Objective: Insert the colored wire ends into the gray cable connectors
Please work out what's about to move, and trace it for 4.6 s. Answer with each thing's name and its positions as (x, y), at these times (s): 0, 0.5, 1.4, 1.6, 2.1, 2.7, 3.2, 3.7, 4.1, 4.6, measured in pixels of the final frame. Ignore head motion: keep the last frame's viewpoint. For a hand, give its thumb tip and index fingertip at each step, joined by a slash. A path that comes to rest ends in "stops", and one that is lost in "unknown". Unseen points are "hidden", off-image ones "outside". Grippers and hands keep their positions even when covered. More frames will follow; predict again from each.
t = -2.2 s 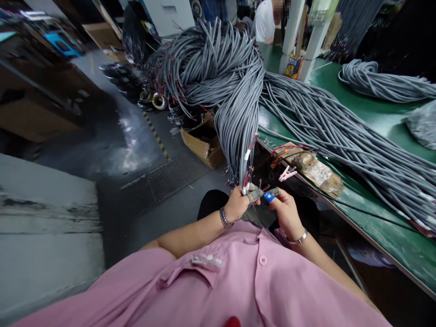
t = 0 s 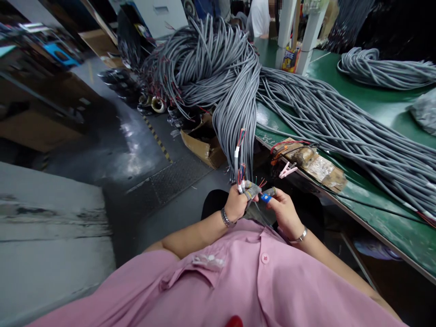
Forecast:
bunch of gray cables with colored wire ends: (239, 175) (241, 175) (241, 175) (241, 175) (241, 170) (255, 164) (256, 167) (259, 163) (263, 163) (256, 169)
left hand: (259, 188)/(258, 195) (260, 190)/(258, 195) (260, 187)/(259, 195) (260, 186)/(258, 194) (261, 186)/(258, 193) (278, 182)/(273, 188) (277, 185)/(271, 192) (274, 184)/(273, 187) (276, 184)/(275, 186) (275, 188)/(270, 194)
right hand: (264, 196)/(266, 199) (266, 190)/(266, 191) (266, 188)/(266, 189) (266, 188)/(265, 189) (294, 177)/(284, 178) (297, 165)/(287, 169) (302, 166)/(286, 170) stops

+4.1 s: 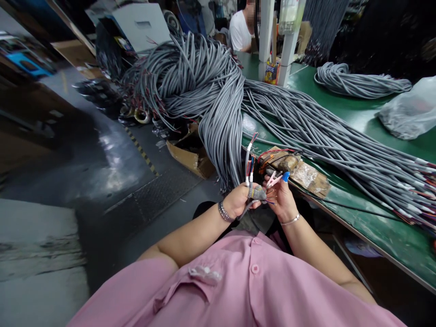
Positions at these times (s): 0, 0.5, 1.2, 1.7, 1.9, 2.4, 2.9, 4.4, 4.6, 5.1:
bunch of gray cables with colored wire ends: (249, 174) (243, 180) (239, 180) (243, 179) (242, 179) (242, 190) (246, 188) (234, 183) stops
left hand: (263, 194)/(262, 196) (262, 199)/(258, 205) (262, 194)/(257, 202) (265, 192)/(260, 200) (264, 194)/(259, 202) (261, 203)/(257, 213) (263, 204)/(259, 213) (255, 195)/(255, 204) (256, 196)/(255, 205) (258, 200)/(256, 208)
right hand: (285, 172)/(271, 177) (287, 174)/(272, 179) (282, 177)/(276, 182) (281, 175)/(272, 177) (284, 174)/(274, 178) (266, 197)/(266, 198) (266, 200)/(263, 199) (261, 199)/(262, 200) (262, 198)/(262, 199) (262, 195)/(261, 196)

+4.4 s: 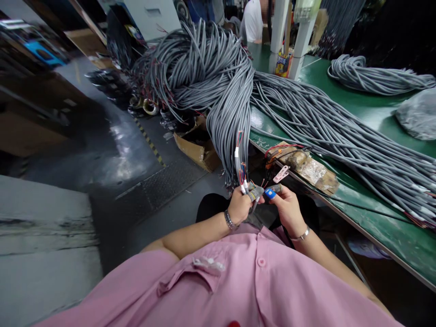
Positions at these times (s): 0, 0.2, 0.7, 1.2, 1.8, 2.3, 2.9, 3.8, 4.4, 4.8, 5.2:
bunch of gray cables with colored wire ends: (241, 176) (241, 176) (243, 178) (241, 179) (256, 184) (242, 176) (250, 182) (247, 174) (254, 171) (246, 174) (249, 173)
left hand: (262, 188)/(262, 197) (263, 190)/(262, 199) (265, 194)/(263, 201) (263, 193)/(261, 199) (270, 203)/(263, 210) (263, 191)/(259, 200) (267, 199)/(262, 207) (269, 191)/(265, 199) (275, 187)/(270, 196) (269, 191)/(266, 197) (272, 185)/(268, 193)
right hand: (268, 193)/(269, 194) (269, 192)/(269, 193) (269, 189)/(268, 190) (268, 189)/(270, 193) (267, 193)/(268, 196) (270, 189)/(270, 189) (265, 193)/(267, 194) (287, 176)/(277, 181) (291, 169)/(280, 174) (293, 171)/(279, 176) (289, 172)/(280, 174)

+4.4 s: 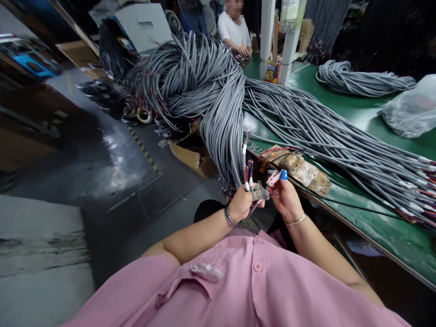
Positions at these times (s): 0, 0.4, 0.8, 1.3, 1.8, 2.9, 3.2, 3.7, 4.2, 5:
bunch of gray cables with colored wire ends: (247, 175) (239, 179) (242, 177) (242, 183) (253, 186) (233, 181) (236, 182) (234, 182) (232, 180) (243, 175)
left hand: (268, 190)/(264, 200) (262, 194)/(260, 201) (265, 189)/(262, 197) (262, 196)/(260, 204) (267, 207)/(263, 215) (255, 192)/(255, 198) (257, 193)/(256, 202) (256, 191)/(255, 198) (256, 192)/(255, 197) (265, 190)/(261, 198)
right hand: (283, 172)/(273, 178) (285, 173)/(272, 179) (281, 175)/(273, 177) (277, 181)/(266, 190) (265, 197)/(264, 201) (262, 200)/(262, 201) (262, 192)/(262, 191) (263, 195)/(263, 196) (283, 181)/(271, 187) (283, 172)/(274, 176)

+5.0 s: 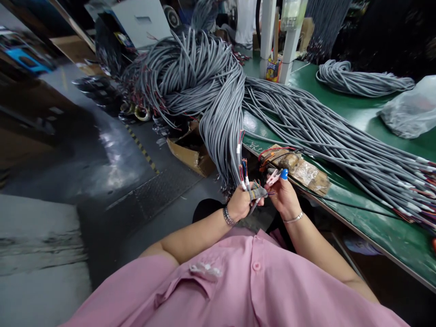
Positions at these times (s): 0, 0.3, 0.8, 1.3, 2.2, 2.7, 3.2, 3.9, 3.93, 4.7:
bunch of gray cables with colored wire ends: (243, 174) (239, 178) (238, 177) (241, 178) (254, 188) (243, 183) (236, 181) stops
left hand: (264, 190)/(261, 198) (262, 193)/(261, 199) (262, 188)/(260, 194) (265, 188)/(262, 197) (268, 209)/(263, 214) (263, 197)/(261, 204) (258, 195)/(258, 200) stops
right hand: (283, 171)/(273, 175) (290, 173)/(273, 179) (279, 174)/(274, 180) (280, 176)/(274, 179) (261, 201)/(261, 202) (266, 197)/(267, 198) (263, 191)/(264, 194) (256, 192)/(259, 195) (257, 192)/(260, 195) (260, 192)/(261, 194)

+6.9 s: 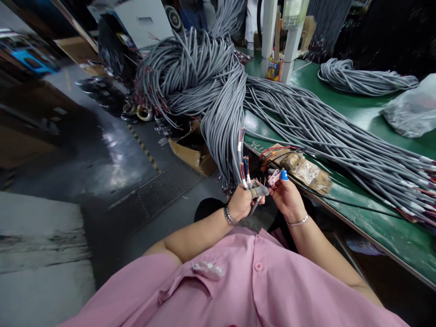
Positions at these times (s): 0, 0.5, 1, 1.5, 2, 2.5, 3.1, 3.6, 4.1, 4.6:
bunch of gray cables with colored wire ends: (244, 173) (238, 176) (235, 175) (233, 175) (240, 176) (235, 179) (242, 183) (236, 180) (237, 180) (240, 173)
left hand: (266, 188)/(264, 194) (263, 192)/(261, 195) (260, 186)/(260, 190) (259, 184)/(259, 187) (264, 186)/(262, 189) (260, 188)/(259, 192) (263, 200)/(262, 205) (260, 193)/(258, 200) (258, 192)/(258, 199) (262, 191)/(261, 195)
right hand: (282, 173)/(274, 178) (286, 172)/(276, 177) (281, 177)/(277, 182) (285, 174)/(278, 181) (286, 171)/(278, 175) (284, 180)/(270, 185) (264, 195)/(264, 195) (264, 191)/(263, 192) (263, 190)/(263, 191) (286, 172)/(274, 177)

